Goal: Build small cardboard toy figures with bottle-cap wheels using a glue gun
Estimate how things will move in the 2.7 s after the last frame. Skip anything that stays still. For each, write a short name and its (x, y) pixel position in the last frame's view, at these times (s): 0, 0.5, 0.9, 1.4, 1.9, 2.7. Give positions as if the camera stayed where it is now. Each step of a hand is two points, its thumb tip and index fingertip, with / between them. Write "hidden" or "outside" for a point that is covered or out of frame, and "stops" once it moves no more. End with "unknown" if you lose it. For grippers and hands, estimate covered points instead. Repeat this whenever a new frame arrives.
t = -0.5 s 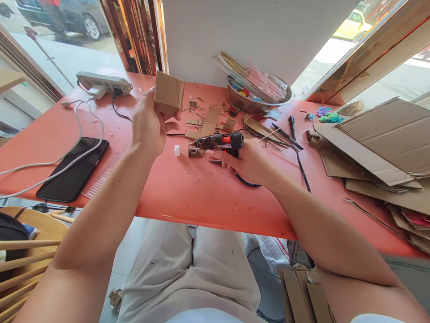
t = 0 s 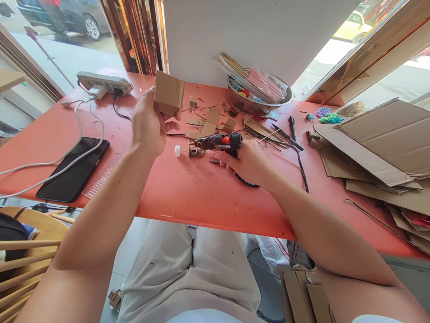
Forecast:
right hand: (203, 151)/(223, 163) (205, 153)/(223, 164) (205, 151)/(216, 162) (205, 153)/(222, 163) (206, 152)/(211, 155) (204, 156)/(217, 163)

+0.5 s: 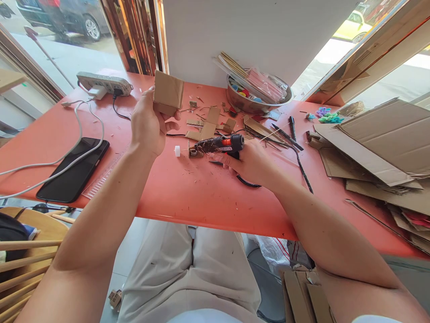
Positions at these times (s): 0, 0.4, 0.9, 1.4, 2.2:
right hand: (205, 153)/(222, 165) (205, 151)/(216, 162) (204, 153)/(221, 163) (206, 152)/(211, 156) (203, 156)/(217, 163)

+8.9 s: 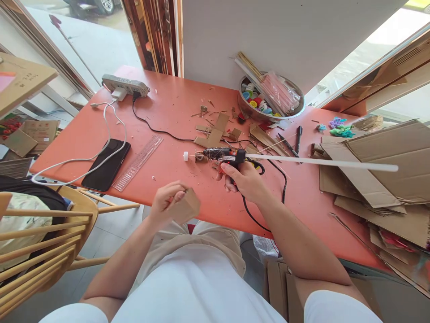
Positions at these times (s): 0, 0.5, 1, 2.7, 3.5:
folded cardboard toy body: (185, 206) (171, 194) (171, 195) hidden (181, 165)
black hot glue gun: (227, 157) (223, 156) (222, 156) (225, 175) hidden
long white glue stick: (321, 162) (311, 173) (307, 175) (316, 233) hidden
left hand: (186, 192)/(187, 203) (175, 189)/(170, 197) (173, 188)/(169, 200) unknown
right hand: (214, 162)/(220, 173) (210, 156)/(212, 174) (209, 156)/(211, 173) (212, 180)/(224, 185) unknown

